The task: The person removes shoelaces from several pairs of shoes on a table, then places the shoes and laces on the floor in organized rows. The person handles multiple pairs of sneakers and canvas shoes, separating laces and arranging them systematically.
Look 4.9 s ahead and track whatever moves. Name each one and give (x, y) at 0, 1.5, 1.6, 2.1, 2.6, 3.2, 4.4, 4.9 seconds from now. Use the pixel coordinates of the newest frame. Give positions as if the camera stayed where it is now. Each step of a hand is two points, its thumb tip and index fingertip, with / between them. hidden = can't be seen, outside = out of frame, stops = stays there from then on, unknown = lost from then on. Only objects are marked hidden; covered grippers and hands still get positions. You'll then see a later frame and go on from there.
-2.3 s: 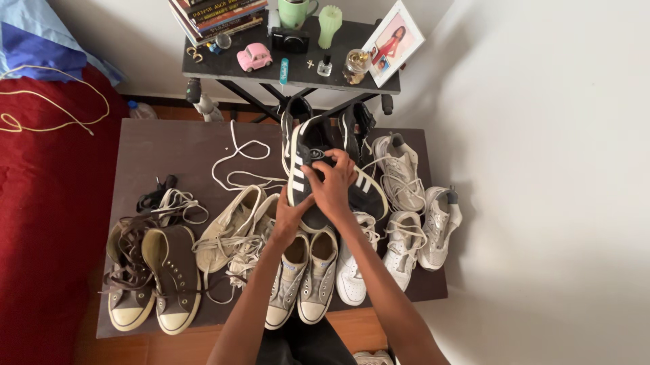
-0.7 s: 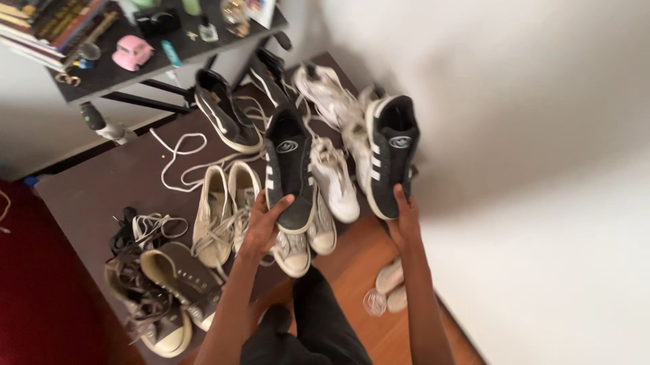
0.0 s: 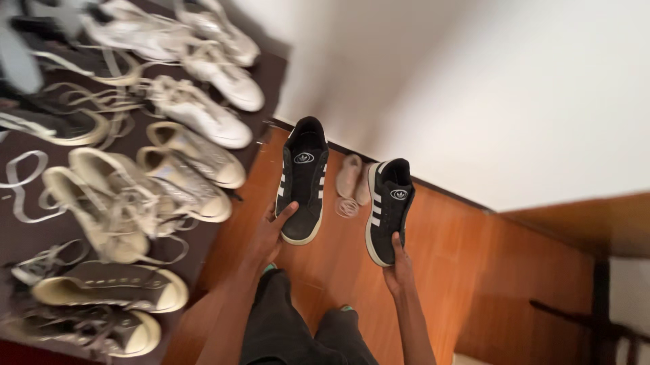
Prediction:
black sneaker with three white stripes: (303, 182) (369, 249) (364, 248) (352, 246) (343, 244) (337, 232) stops
black sneaker with three white stripes: (389, 211) (395, 256) (387, 254) (366, 249) (360, 250) (357, 238) stops
left hand: (294, 206)/(293, 198) (351, 263)/(346, 268) (347, 262)/(343, 266) (339, 259)/(336, 256) (332, 256)/(325, 248) (336, 272)/(330, 259) (251, 277)/(253, 270) (76, 267)/(97, 257)
right hand: (397, 236)/(387, 232) (392, 274)/(392, 275) (384, 271)/(384, 272) (364, 263)/(366, 263) (355, 264)/(360, 264) (352, 270)/(357, 265) (250, 234)/(254, 237) (172, 211)/(174, 211)

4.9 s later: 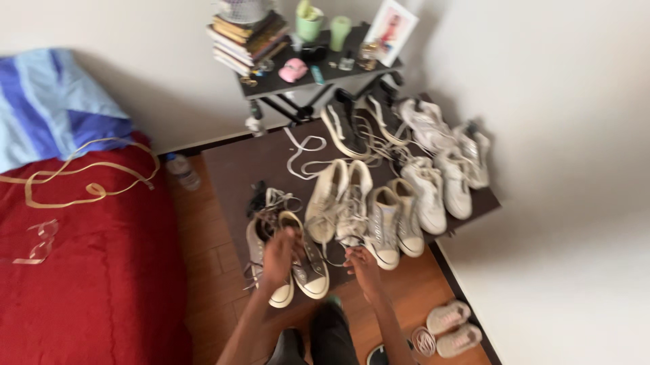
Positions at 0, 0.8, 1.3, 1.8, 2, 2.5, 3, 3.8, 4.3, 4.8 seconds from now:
black shoelace: (257, 198) (257, 198) (264, 174) (295, 143) (321, 153) (360, 173) (364, 180) (356, 188) (390, 161) (407, 178)
black shoelace: (399, 159) (399, 159) (399, 159) (399, 159) (399, 159) (399, 159) (407, 180) (410, 165) (427, 125) (486, 90)
left hand: (290, 236)/(299, 239) (267, 207)/(253, 203) (256, 156)/(260, 162) (291, 131)/(299, 136) (315, 141)/(321, 149) (358, 166)/(353, 164) (366, 177)/(361, 178) (359, 185)/(354, 188) (412, 179)/(383, 158) (419, 182)/(403, 177)
right hand: (350, 252)/(348, 251) (293, 189)/(292, 189) (314, 192)/(313, 192) (294, 170)/(320, 131) (312, 166)/(317, 150) (361, 194)/(358, 203) (404, 186)/(407, 185) (404, 160)/(401, 162) (425, 126)/(420, 129) (510, 63)/(501, 63)

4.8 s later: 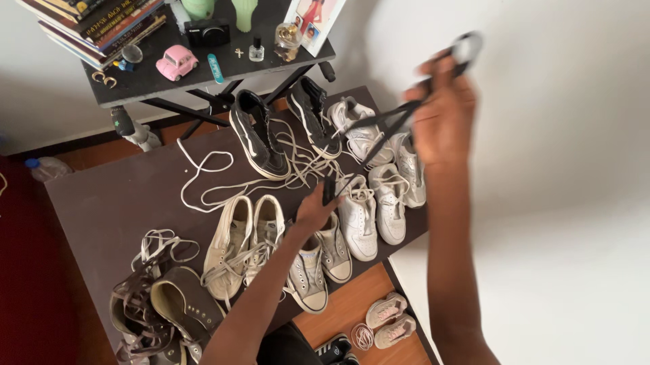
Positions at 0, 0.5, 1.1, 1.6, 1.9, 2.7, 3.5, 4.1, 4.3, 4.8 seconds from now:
black shoelace: (328, 190) (352, 181) (245, 243) outside outside outside outside outside outside outside
black shoelace: (411, 104) (395, 210) (323, 304) outside outside outside outside outside outside outside
left hand: (342, 196)/(326, 184) (356, 178)/(360, 181) (273, 242)/(287, 229) (255, 353)/(275, 340) outside outside outside outside outside outside
right hand: (449, 65)/(437, 63) (395, 197)/(395, 176) (349, 288)/(343, 288) outside outside outside outside outside outside outside

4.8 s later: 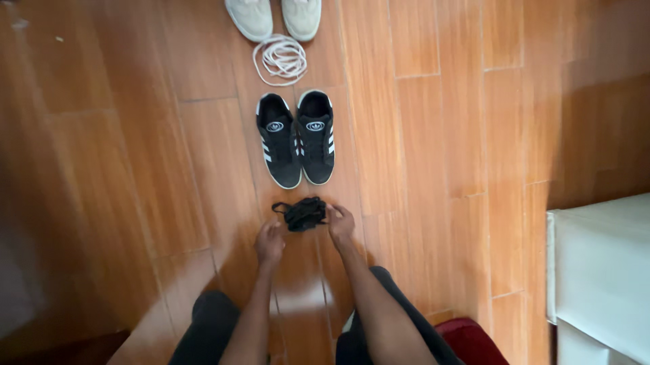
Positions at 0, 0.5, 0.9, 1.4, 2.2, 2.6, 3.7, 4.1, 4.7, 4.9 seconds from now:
left hand: (277, 224)/(277, 223) (195, 331)/(204, 316) unknown
right hand: (327, 207)/(329, 208) (290, 298)/(286, 312) unknown

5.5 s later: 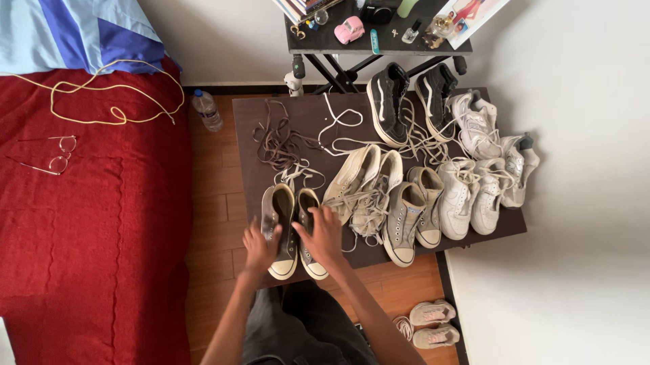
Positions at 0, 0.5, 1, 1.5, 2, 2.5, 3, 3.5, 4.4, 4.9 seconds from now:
brown canvas high-top shoe: (280, 231) (276, 234) (302, 263) (358, 361) outside outside outside outside outside outside
brown canvas high-top shoe: (312, 235) (308, 251) (359, 325) outside outside outside outside outside outside outside
tangled white shoelaces: (300, 174) (300, 174) (315, 210) (324, 231) (308, 185) (290, 213) stops
left hand: (281, 229)/(254, 215) (262, 231)/(264, 236) (289, 212)/(304, 227) (320, 190)/(333, 204) (330, 179)/(330, 185) outside outside outside outside outside
right hand: (294, 224)/(311, 211) (297, 209)/(305, 218) (336, 235)/(346, 256) (368, 323)/(375, 338) outside outside outside outside outside outside

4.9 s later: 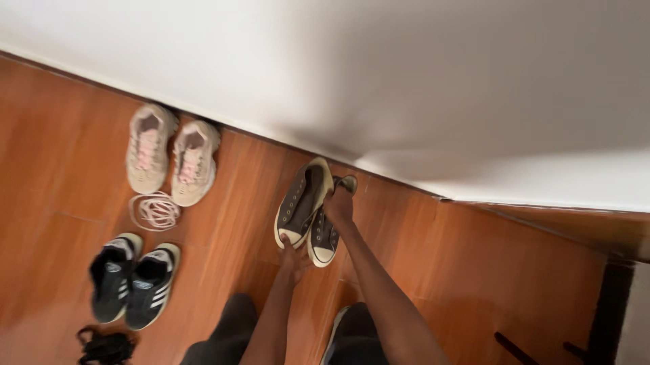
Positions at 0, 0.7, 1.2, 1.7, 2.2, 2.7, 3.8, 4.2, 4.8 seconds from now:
brown canvas high-top shoe: (302, 203) (294, 181) (269, 179) (269, 179) (269, 179) (269, 179) hidden hidden hidden
brown canvas high-top shoe: (327, 225) (316, 196) (299, 191) (299, 191) (299, 191) (299, 191) hidden hidden hidden
left hand: (282, 234)/(299, 238) (273, 215)/(276, 217) (278, 231)/(293, 233) outside/(242, 354) outside outside unknown
right hand: (329, 189)/(331, 196) (308, 173)/(313, 174) (312, 199)/(310, 202) (264, 349)/(255, 349) outside outside unknown

